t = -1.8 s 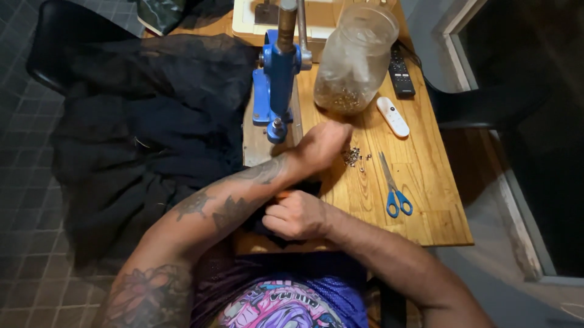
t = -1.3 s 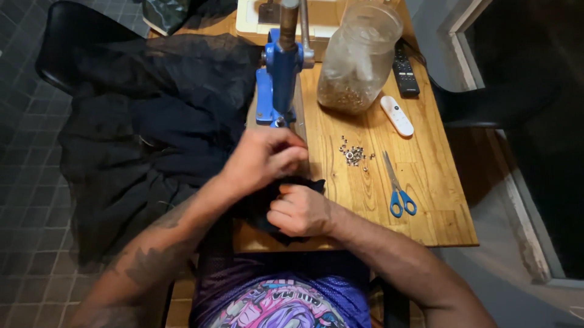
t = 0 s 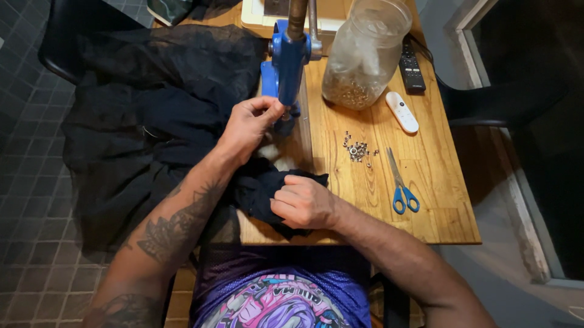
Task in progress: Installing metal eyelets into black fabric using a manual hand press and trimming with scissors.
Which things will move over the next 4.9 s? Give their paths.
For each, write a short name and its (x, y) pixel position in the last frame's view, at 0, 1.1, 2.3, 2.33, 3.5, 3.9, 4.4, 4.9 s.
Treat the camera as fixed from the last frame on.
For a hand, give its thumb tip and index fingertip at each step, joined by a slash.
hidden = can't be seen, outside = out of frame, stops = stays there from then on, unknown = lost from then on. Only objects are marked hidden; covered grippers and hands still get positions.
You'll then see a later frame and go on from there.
black fabric garment: (169, 132) (165, 134) (163, 135) (163, 135) (167, 128) (165, 134) (174, 147) (176, 145)
left hand: (286, 104)/(285, 109) (278, 198)/(282, 168) (273, 110)/(270, 111) (274, 109)/(270, 110) (280, 173)/(281, 154) (258, 203)/(248, 182) (282, 207)/(274, 207) (261, 218)/(259, 194)
right hand: (280, 219)/(271, 204) (276, 183)/(281, 178) (265, 131)/(273, 135) (266, 130)/(275, 134) (282, 165)/(290, 162) (294, 215)/(286, 186) (291, 231)/(283, 205) (292, 218)/(295, 192)

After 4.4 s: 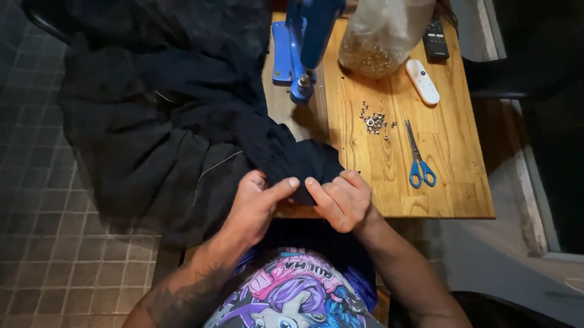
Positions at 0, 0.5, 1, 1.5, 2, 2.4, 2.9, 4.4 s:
black fabric garment: (187, 114) (189, 112) (185, 116) (184, 114) (182, 120) (176, 123) (175, 125) (182, 126)
blue-handled scissors: (416, 158) (416, 158) (416, 158) (416, 158) (415, 160) (411, 189) (389, 198) (327, 238)
left hand: (302, 181)/(292, 181) (277, 192)/(274, 168) (303, 183)/(292, 154) (306, 184)/(292, 153) (287, 176)/(285, 166) (266, 170)/(274, 173) (277, 196)/(273, 170) (249, 173)/(256, 176)
right hand: (315, 206)/(306, 178) (318, 192)/(320, 165) (319, 199)/(313, 176) (303, 206)/(310, 175) (410, 183)/(418, 174) (402, 208)/(413, 208) (394, 226)/(398, 199) (349, 271)/(334, 242)

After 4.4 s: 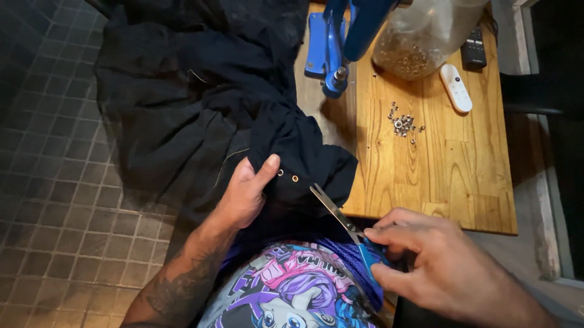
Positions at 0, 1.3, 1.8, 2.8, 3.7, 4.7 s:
blue-handled scissors: (352, 231) (355, 234) (356, 233) (337, 222) (325, 225) (318, 225)
left hand: (275, 159)/(281, 163) (307, 189)/(292, 159) (305, 189)/(296, 159) (302, 179)/(298, 165) (312, 176)/(302, 175) (304, 169)/(299, 167)
right hand: (371, 266)/(357, 236) (375, 265)/(361, 243) (374, 263)/(363, 246) (342, 260)/(337, 237) (322, 267)/(321, 242) (325, 264)/(317, 242)

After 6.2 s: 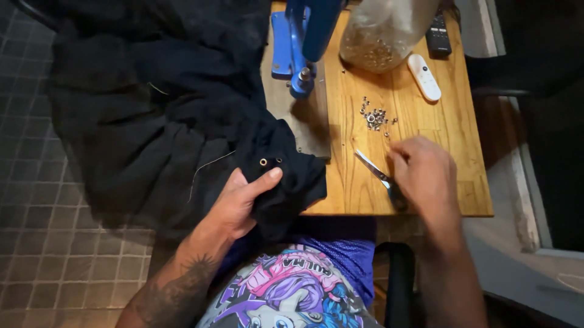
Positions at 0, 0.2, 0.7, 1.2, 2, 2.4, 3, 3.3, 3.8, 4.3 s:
small metal eyelet: hidden hidden hidden hidden (382, 124) (319, 179) (305, 177) (304, 178) (305, 176) hidden
left hand: (280, 176)/(280, 164) (283, 170)/(281, 153) (291, 184)/(283, 163) (280, 173)/(280, 165) (266, 169)/(268, 183) (261, 171)/(281, 174) (261, 176)/(281, 180) (264, 175)/(279, 181) (263, 174)/(282, 179) (275, 183)/(284, 178)
right hand: (391, 154)/(391, 150) (384, 136)/(386, 129) (377, 129)/(380, 121) (373, 133)/(378, 125) (382, 129)/(384, 126) (320, 180)/(319, 177) (306, 177)/(307, 173) (306, 178)/(304, 175) (309, 177)/(308, 174) (305, 173)/(308, 173)

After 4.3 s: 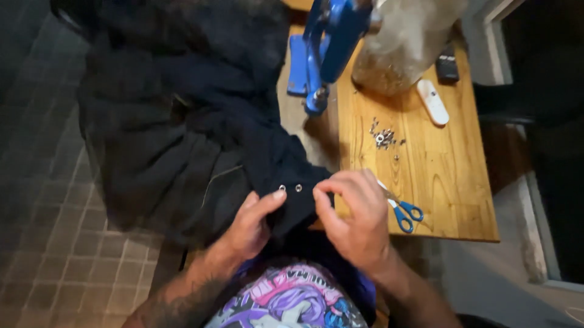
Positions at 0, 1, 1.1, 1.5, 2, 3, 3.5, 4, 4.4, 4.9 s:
black fabric garment: (196, 126) (198, 125) (197, 125) (198, 125) (196, 126) (197, 106) stops
left hand: (285, 195)/(294, 191) (307, 195)/(313, 211) (303, 190)/(324, 194) (295, 180)/(310, 199) (304, 181)/(321, 177) (319, 172)/(318, 151) (318, 104)/(309, 107) (310, 70)/(306, 74) (310, 74)/(306, 79) (308, 84)/(303, 63)
right hand: (317, 187)/(319, 187) (288, 226)/(331, 170) (300, 212)/(330, 167) (327, 198)/(324, 161) (320, 180)/(327, 161) (322, 173)/(321, 159) (322, 131)/(329, 128) (316, 88)/(328, 86) (318, 82)/(325, 78) (317, 85)/(321, 79)

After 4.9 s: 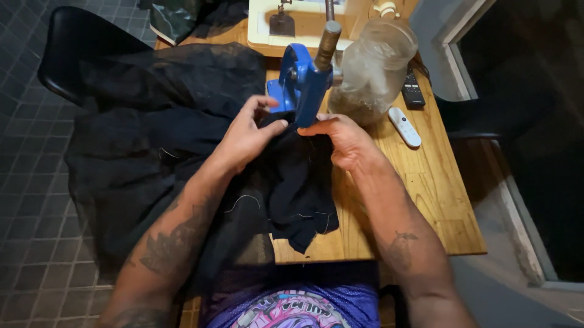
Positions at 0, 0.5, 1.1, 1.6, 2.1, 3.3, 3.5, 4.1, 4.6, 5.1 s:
metal lever of blue hand press: (329, 11) (329, 11) (322, 1) hidden hidden (435, 107) (423, 96) (402, 80) outside outside
left hand: (287, 127)/(280, 108) (300, 137)/(299, 123) (300, 136)/(298, 129) (297, 138)/(297, 128) (302, 145)/(296, 123) (301, 142)/(297, 129) (300, 141)/(296, 129) (300, 141)/(297, 129) (299, 142)/(295, 127) (303, 146)/(284, 123)
right hand: (295, 128)/(298, 122) (297, 130)/(295, 123) outside unknown

